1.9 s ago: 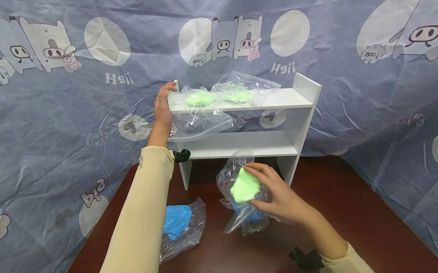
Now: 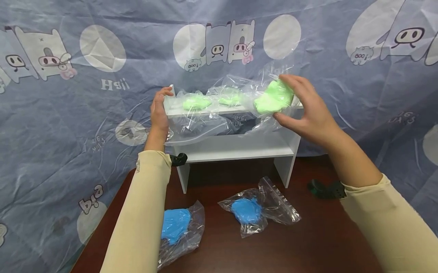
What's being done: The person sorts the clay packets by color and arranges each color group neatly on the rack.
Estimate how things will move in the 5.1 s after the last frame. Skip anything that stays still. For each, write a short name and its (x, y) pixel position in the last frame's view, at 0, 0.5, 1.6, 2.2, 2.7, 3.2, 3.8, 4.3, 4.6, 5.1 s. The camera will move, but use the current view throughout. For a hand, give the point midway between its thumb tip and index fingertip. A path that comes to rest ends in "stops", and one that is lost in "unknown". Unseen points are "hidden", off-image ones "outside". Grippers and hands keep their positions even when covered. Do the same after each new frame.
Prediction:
green clay packet in clear bag: (274, 98) (273, 79) (268, 87) (265, 94) stops
right hand: (283, 96) (282, 75) (275, 80) (274, 86) (274, 86) unknown

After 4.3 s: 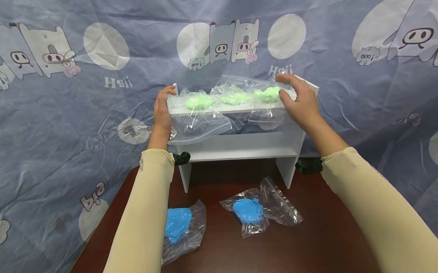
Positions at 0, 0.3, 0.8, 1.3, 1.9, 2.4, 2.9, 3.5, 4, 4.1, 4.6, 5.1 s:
right hand: (284, 82) (282, 91) (281, 112) (279, 135) (274, 159) (266, 179) (263, 195) (258, 199) (259, 201) (259, 203) (259, 208) (257, 209)

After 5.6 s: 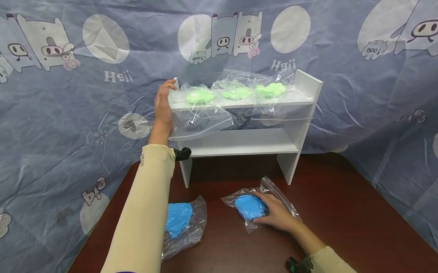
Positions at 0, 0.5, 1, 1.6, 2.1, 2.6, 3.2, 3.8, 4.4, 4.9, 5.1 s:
blue clay packet in clear bag: (250, 206) (251, 207) (250, 208) (251, 209) (250, 204) (256, 193) (264, 171) (270, 150) (271, 137) (268, 134) (268, 134)
right hand: (258, 207) (258, 207) (258, 208) (258, 209) (258, 205) (264, 193) (273, 173) (279, 152) (278, 138) (276, 135) (275, 134)

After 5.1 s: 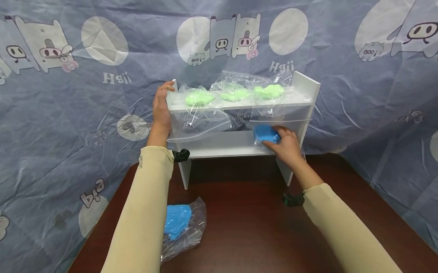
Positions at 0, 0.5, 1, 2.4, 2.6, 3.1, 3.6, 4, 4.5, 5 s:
right hand: (274, 135) (271, 139) (270, 139) (276, 136) (278, 133) (295, 117) (323, 86) (322, 80) (320, 81) (316, 83)

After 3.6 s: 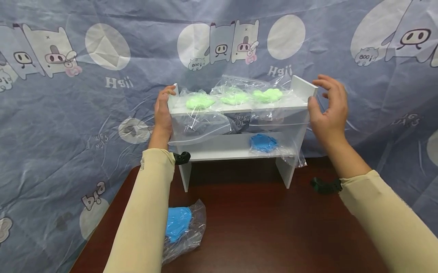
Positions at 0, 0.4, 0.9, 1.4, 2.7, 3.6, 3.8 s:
left hand: (177, 96) (176, 96) (176, 95) (176, 95) (168, 131) (173, 183) (175, 192)

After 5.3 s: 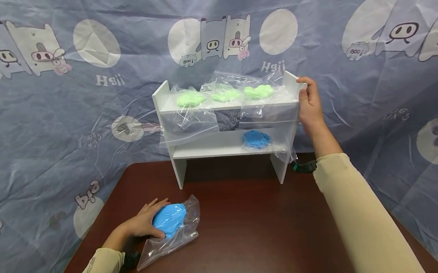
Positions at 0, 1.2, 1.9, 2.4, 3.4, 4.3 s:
blue clay packet in clear bag: (169, 219) (168, 214) (172, 205) (177, 196) (194, 157) (208, 143)
left hand: (173, 218) (173, 213) (178, 204) (181, 195) (196, 156) (212, 141)

